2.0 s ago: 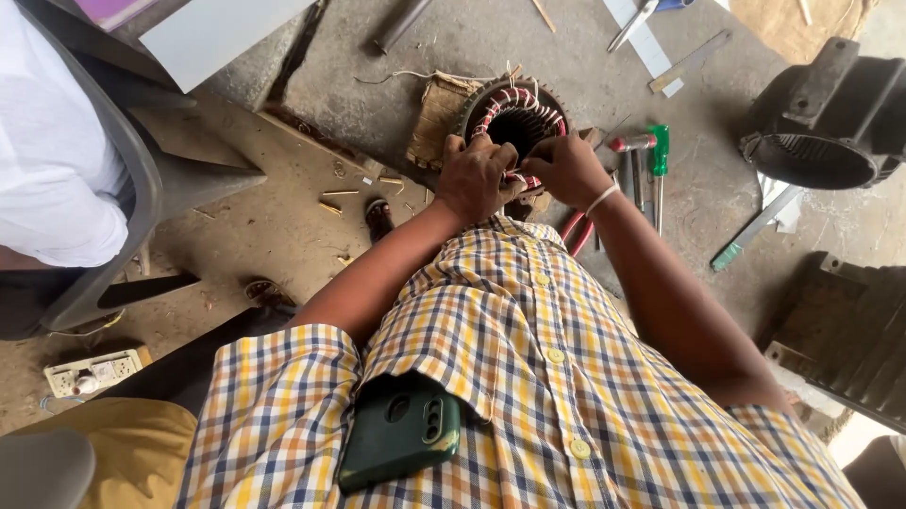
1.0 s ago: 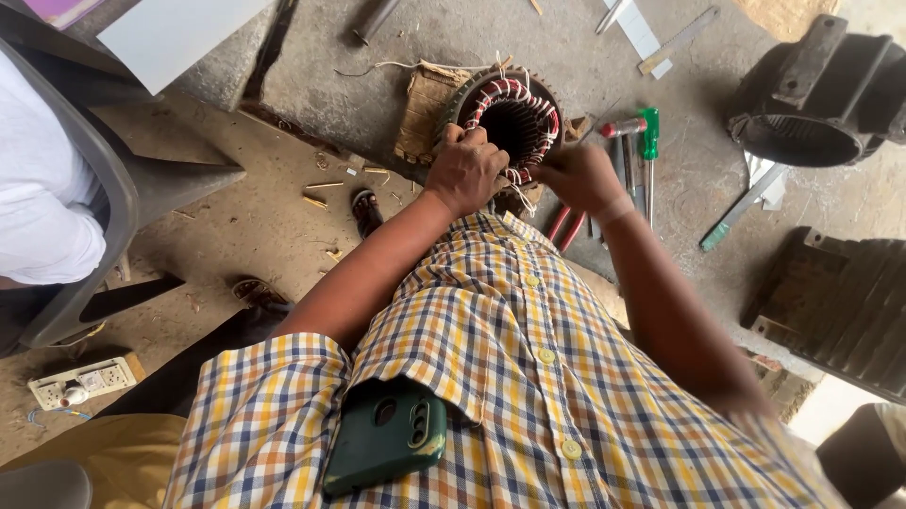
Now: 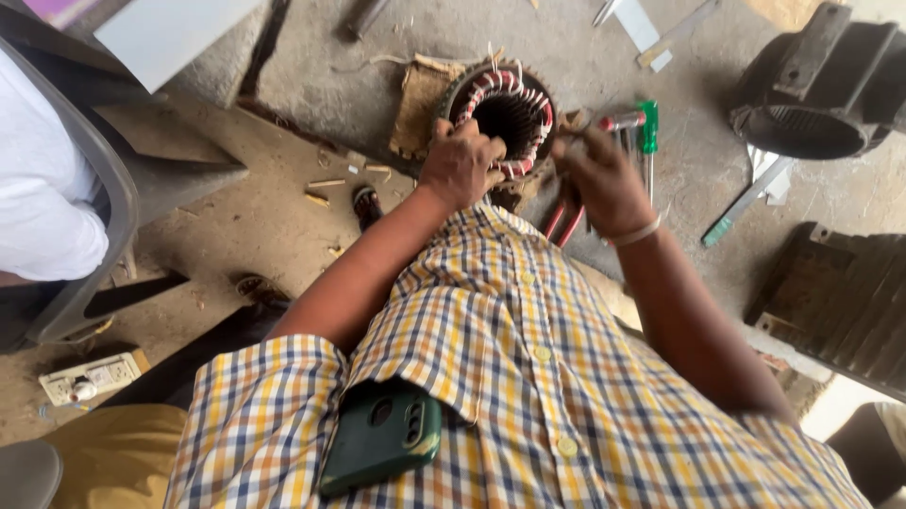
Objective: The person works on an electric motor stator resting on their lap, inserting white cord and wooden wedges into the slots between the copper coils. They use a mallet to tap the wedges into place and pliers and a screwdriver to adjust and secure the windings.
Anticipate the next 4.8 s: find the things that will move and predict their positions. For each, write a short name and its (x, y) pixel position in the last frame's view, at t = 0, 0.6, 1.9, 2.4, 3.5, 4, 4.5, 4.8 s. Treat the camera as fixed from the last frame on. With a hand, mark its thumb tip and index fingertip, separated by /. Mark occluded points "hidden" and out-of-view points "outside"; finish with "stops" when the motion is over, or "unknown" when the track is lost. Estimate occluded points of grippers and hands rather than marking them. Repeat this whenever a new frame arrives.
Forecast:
white binding cord: (521, 164) (511, 194) (526, 187) (534, 162) (519, 154) (524, 148) (527, 164) (515, 196)
red-headed mallet: (627, 144) (627, 144) (627, 144) (627, 144) (604, 205) (535, 197) (594, 180) (566, 136)
left hand: (500, 177)/(493, 157) (500, 180)/(492, 163) (518, 171)/(509, 111) (505, 175)/(502, 145) (491, 132)/(489, 128) (508, 120)/(491, 142) (518, 158)/(502, 147) (499, 217)/(504, 216)
right hand: (561, 151)/(551, 148) (520, 227)/(512, 222) (521, 155)/(537, 163) (568, 157)/(573, 142) (601, 222)/(603, 209) (549, 225)/(547, 181) (589, 201)/(597, 160) (555, 169)/(544, 130)

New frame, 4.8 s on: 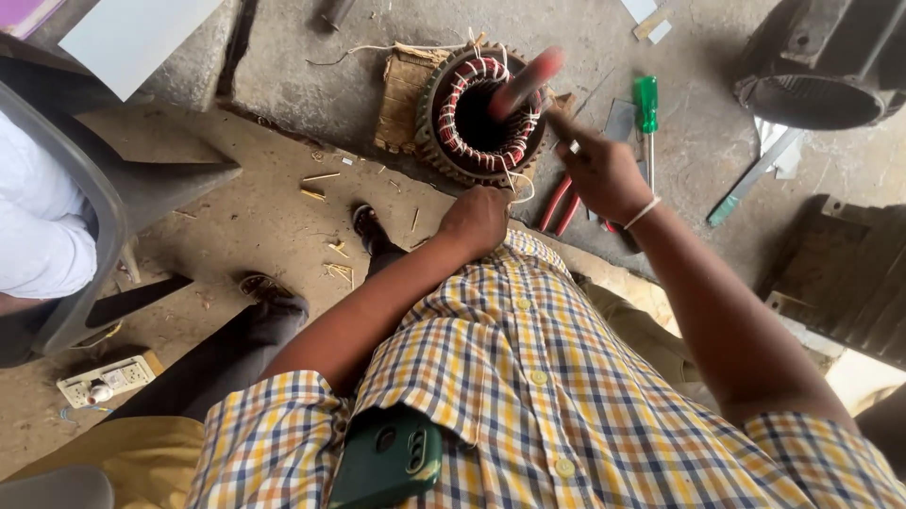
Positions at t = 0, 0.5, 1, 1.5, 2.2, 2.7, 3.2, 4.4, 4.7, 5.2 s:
white binding cord: (515, 185) (518, 177) (507, 164) (502, 161) (492, 169) (492, 168) (501, 166) (516, 176) (509, 179) (508, 177)
red-headed mallet: (562, 127) (546, 149) (553, 204) (585, 220) (687, 172) (686, 188) stops
green-handled screwdriver: (648, 134) (648, 134) (648, 134) (648, 134) (648, 134) (649, 123) (676, 146) (686, 185) (642, 185) (618, 120)
left hand: (500, 207)/(506, 206) (506, 216)/(521, 205) (501, 210)/(505, 202) (491, 197)/(492, 196) (486, 214)/(489, 201) (487, 211)/(499, 195) (489, 218)/(507, 196) (518, 223)/(526, 201) (513, 224)/(513, 207) (501, 226)/(511, 206)
right hand: (554, 156)/(540, 116) (554, 167)/(534, 135) (555, 190)/(528, 150) (562, 180)/(546, 157) (607, 154)/(608, 115) (634, 132)/(645, 130) (641, 147)/(647, 142) (647, 171)/(667, 170) (605, 177)/(623, 174) (583, 120)/(595, 116)

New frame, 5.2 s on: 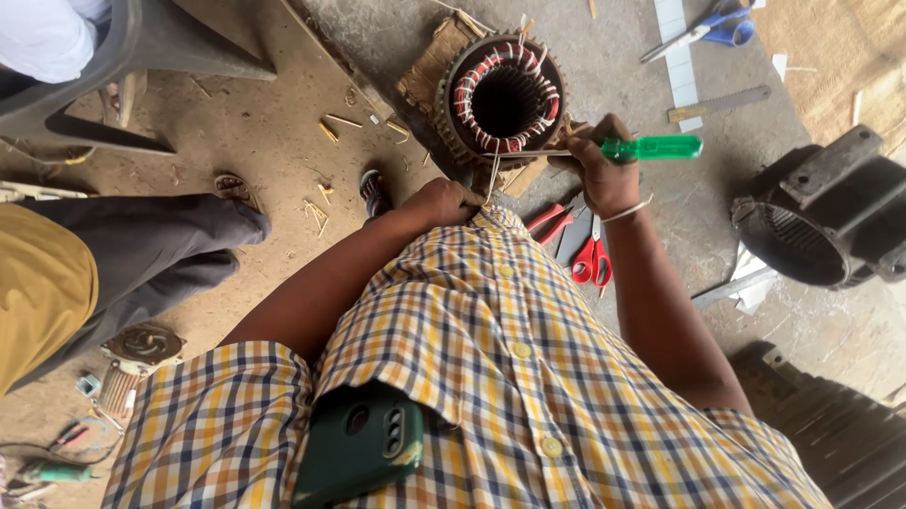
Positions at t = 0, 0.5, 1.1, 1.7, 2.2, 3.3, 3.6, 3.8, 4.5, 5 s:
green-handled screwdriver: (602, 148) (593, 152) (596, 130) (618, 180) (581, 127) (681, 139) (653, 186) (669, 205) stops
left hand: (467, 214)/(484, 202) (475, 206)/(488, 200) (485, 220)/(490, 201) (478, 218)/(491, 206) (479, 216)/(484, 209) (489, 221)/(494, 205) (471, 202)/(492, 196) (495, 194)/(493, 196) (441, 173)/(453, 160) (523, 147)/(522, 142)
right hand: (575, 140)/(586, 142) (569, 134)/(579, 125) (572, 116)/(590, 101) (588, 173)/(601, 173) (538, 144)/(551, 142) (645, 127)/(672, 129) (632, 156)/(657, 146) (494, 154)/(509, 153) (527, 147)/(524, 141) (525, 174)/(529, 163)

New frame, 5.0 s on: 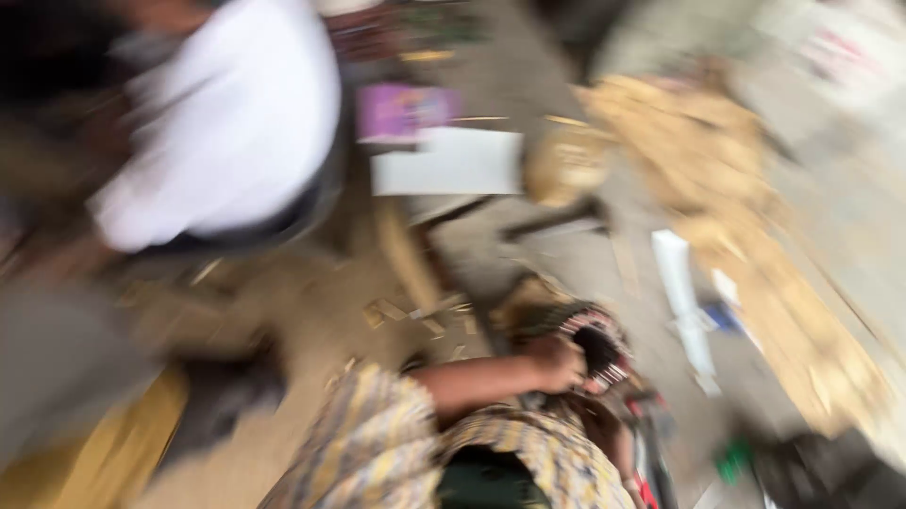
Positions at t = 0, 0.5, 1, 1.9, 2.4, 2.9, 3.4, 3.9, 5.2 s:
white binding cord: (560, 387) (565, 388) (570, 396) (568, 403) (576, 390) (578, 381) (586, 390) (603, 378) (588, 368)
red-headed mallet: (655, 445) (655, 445) (655, 445) (655, 445) (655, 445) (655, 445) (655, 445) (659, 438) (619, 443)
left hand: (584, 382)/(580, 377) (564, 380)/(563, 371) (570, 387)/(565, 374) (575, 392)/(565, 374) (576, 387)/(565, 375) (560, 371)/(565, 369) (574, 386)/(565, 369) (582, 351)/(583, 350) (576, 343)/(558, 350)
right hand: (580, 404)/(581, 395) (572, 416)/(569, 397) (581, 429)/(574, 412) (585, 442)/(578, 431) (585, 378)/(590, 378) (576, 392)/(589, 383) (610, 423)/(596, 435) (651, 425)/(669, 416) (623, 443)/(609, 426)

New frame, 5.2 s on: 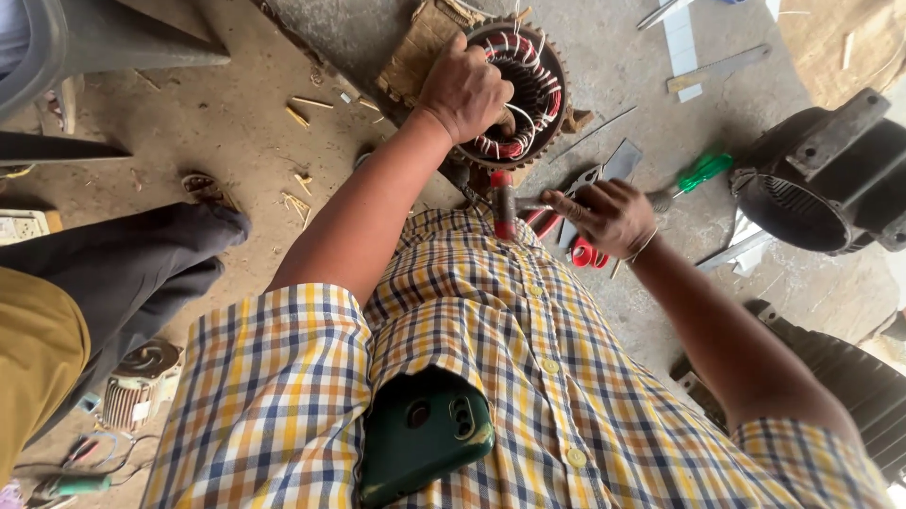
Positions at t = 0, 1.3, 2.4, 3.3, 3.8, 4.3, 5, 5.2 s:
white binding cord: (524, 117) (526, 176) (497, 162) (511, 157) (512, 172) (509, 186) (510, 176) (511, 172)
red-headed mallet: (559, 206) (599, 176) (581, 210) (640, 177) stops
left hand: (503, 86)/(481, 104) (504, 196)/(501, 198) (485, 208)/(485, 203) (525, 105)/(511, 114) (516, 143)/(502, 141) (531, 162)/(550, 132) (595, 176)/(608, 173) (597, 207)/(605, 212)
right hand: (568, 202)/(545, 190) (595, 185)/(598, 149) (560, 193)/(571, 163) (521, 186)/(514, 173) (530, 198)/(522, 184) (527, 198)/(519, 179) (541, 158)/(539, 144) (536, 177)/(532, 165)

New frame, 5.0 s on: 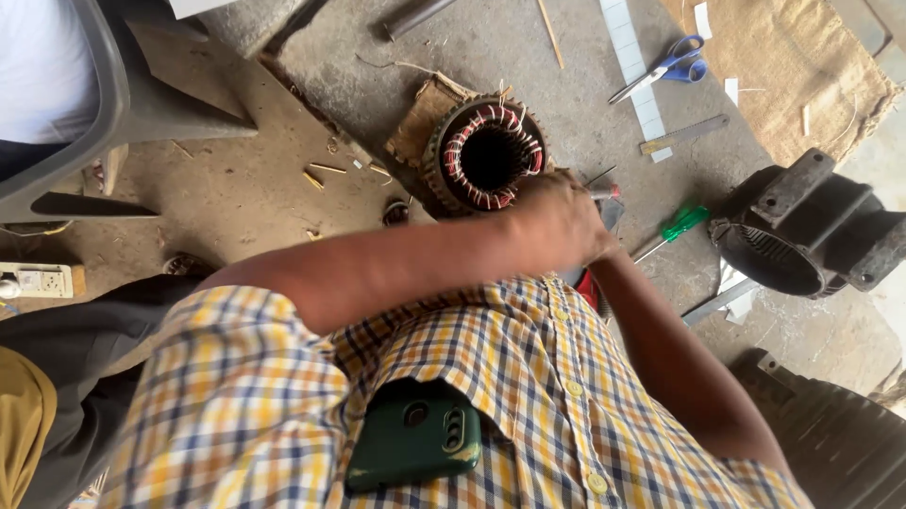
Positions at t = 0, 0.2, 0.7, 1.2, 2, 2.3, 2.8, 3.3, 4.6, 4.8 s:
white binding cord: (502, 226) (502, 223) (501, 224) (502, 222) (496, 178) (499, 171) (554, 169) (532, 186) (529, 197) (532, 184)
green-handled screwdriver: (662, 239) (662, 239) (662, 239) (662, 239) (662, 239) (662, 239) (662, 239) (664, 242) (604, 215) (588, 192)
left hand: (577, 224)/(589, 222) (581, 252)/(588, 257) (500, 181)/(497, 187) (510, 198)/(514, 180) (481, 162)/(502, 139) (509, 129)/(514, 113) (540, 186)/(539, 169) (516, 152)/(517, 155) (512, 198)/(527, 189) (513, 191)/(529, 183)
right hand: (530, 211)/(527, 198) (525, 227)/(522, 216) (518, 228)/(507, 211) (519, 230)/(512, 218) (515, 237)/(507, 219) (523, 238)/(503, 209) (550, 176)/(546, 181) (622, 258)/(633, 253) (544, 211)/(559, 216) (530, 198)/(550, 200)

